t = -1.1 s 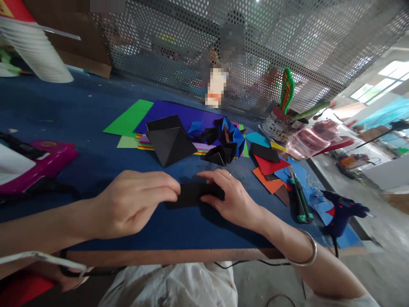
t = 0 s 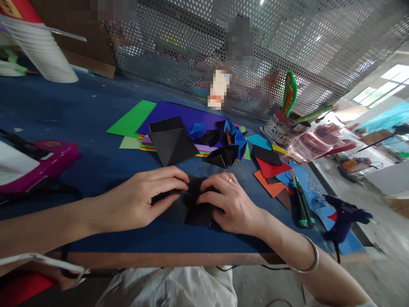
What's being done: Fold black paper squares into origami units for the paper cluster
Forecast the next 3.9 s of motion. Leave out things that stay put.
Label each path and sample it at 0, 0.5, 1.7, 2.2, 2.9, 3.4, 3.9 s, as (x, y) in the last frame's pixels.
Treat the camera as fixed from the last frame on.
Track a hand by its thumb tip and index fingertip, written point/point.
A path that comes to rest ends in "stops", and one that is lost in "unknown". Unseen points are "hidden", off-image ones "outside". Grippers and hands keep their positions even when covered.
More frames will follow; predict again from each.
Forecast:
black paper origami unit: (192, 203) (191, 202) (196, 198) (192, 194) stops
left hand: (179, 192)/(189, 194) (178, 191)/(187, 195) (171, 210)/(191, 226) (170, 216)/(185, 232) (170, 217)/(194, 229) (162, 229)/(192, 236) (163, 213)/(176, 235)
right hand: (217, 203)/(196, 204) (213, 214)/(196, 216) (203, 217)/(207, 220) (198, 203)/(203, 203) (194, 207)/(202, 200) (199, 203)/(205, 194) (206, 197)/(200, 198)

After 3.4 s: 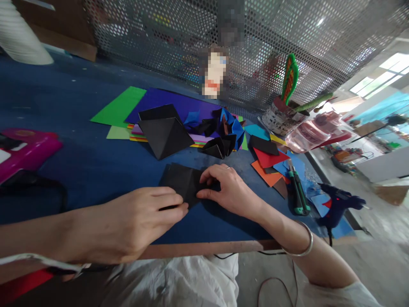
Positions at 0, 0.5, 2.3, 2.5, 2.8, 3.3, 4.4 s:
left hand: (156, 222)/(188, 227) (157, 205)/(171, 227) (182, 201)/(182, 209) (181, 214)/(185, 213) (178, 228)/(186, 214) (184, 217)/(166, 205) unknown
right hand: (196, 194)/(201, 186) (203, 189)/(196, 190) (206, 195)/(187, 211) (207, 194)/(188, 210) (203, 197)/(182, 206) stops

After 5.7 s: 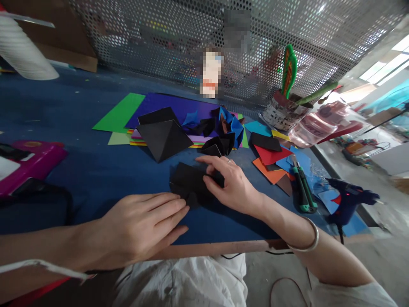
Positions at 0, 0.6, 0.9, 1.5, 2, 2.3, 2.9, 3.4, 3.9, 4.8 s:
black paper origami unit: (193, 185) (195, 187) (195, 188) (192, 185) (188, 168) (187, 169) (191, 169) (193, 170) (191, 172) (189, 175)
left hand: (179, 222)/(189, 216) (180, 215)/(186, 209) (177, 211)/(188, 209) (177, 190)/(181, 168) (185, 182)/(182, 166) (190, 189)/(180, 181) (179, 174)/(172, 154) (166, 171)/(187, 161) (174, 180)/(185, 168) (174, 183)/(179, 174)
right hand: (209, 177)/(195, 165) (210, 186)/(194, 195) (200, 191)/(192, 192) (199, 200)/(186, 165) (181, 198)/(190, 167) (171, 203)/(185, 191) (181, 192)/(195, 192) (181, 193)/(190, 187) (188, 192)/(196, 193) (197, 191)/(192, 195)

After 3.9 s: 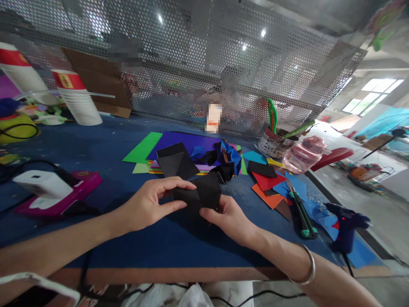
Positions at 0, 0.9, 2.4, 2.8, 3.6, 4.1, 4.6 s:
black paper origami unit: (199, 195) (198, 197) (195, 205) (195, 203) (186, 201) (186, 205) (187, 206)
left hand: (186, 202)/(195, 191) (188, 203)/(191, 196) (188, 209)/(191, 202) (190, 208)/(195, 198) (196, 204)/(191, 198) (196, 212)/(191, 206) (194, 207)/(195, 200)
right hand: (198, 212)/(203, 214) (204, 213)/(200, 216) (198, 212)/(194, 202) (198, 210)/(196, 211) (200, 211)/(191, 206) (194, 216)/(188, 216) (198, 211)/(192, 218)

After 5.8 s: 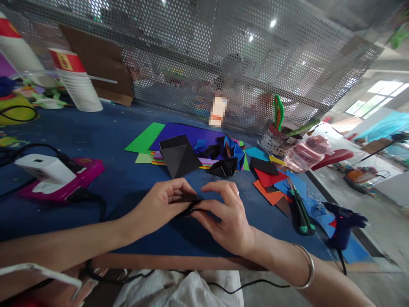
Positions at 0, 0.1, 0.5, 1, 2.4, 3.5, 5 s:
black paper origami unit: (190, 205) (192, 206) (194, 204) (198, 198) (195, 202) stops
left hand: (196, 204)/(194, 199) (194, 207)/(194, 201) (194, 210)/(198, 201) (203, 203)/(192, 214) (190, 204)/(185, 213) (191, 196)/(185, 207) (186, 193)/(184, 202)
right hand: (193, 209)/(194, 209) (195, 207)/(198, 201) (194, 205)/(194, 201) (199, 199)/(202, 203) (203, 204)/(193, 199) (204, 198)/(200, 199) (210, 196)/(198, 194)

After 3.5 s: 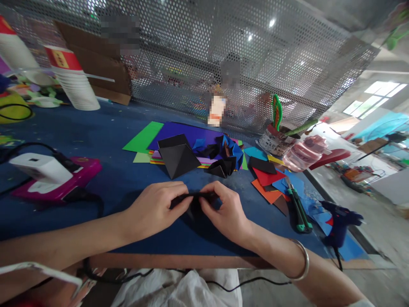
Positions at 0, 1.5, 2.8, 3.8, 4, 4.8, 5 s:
black paper origami unit: (195, 198) (195, 201) (220, 167) hidden hidden hidden hidden
creased black paper square: (178, 159) (178, 159) (179, 156) (185, 170) stops
flat black paper square: (172, 141) (172, 141) (172, 141) (208, 173) (212, 177) (216, 163) (215, 164)
left hand: (190, 195)/(184, 207) (184, 192)/(183, 202) (177, 168)/(178, 162) (187, 187)/(191, 182) (186, 196)/(189, 202) (186, 223)/(212, 199) (185, 213)/(207, 189)
right hand: (203, 197)/(198, 198) (209, 195)/(197, 193) (214, 185)/(204, 179) (229, 177)/(219, 175) (230, 176)/(220, 175) (227, 176)/(221, 180) (226, 177)/(221, 181)

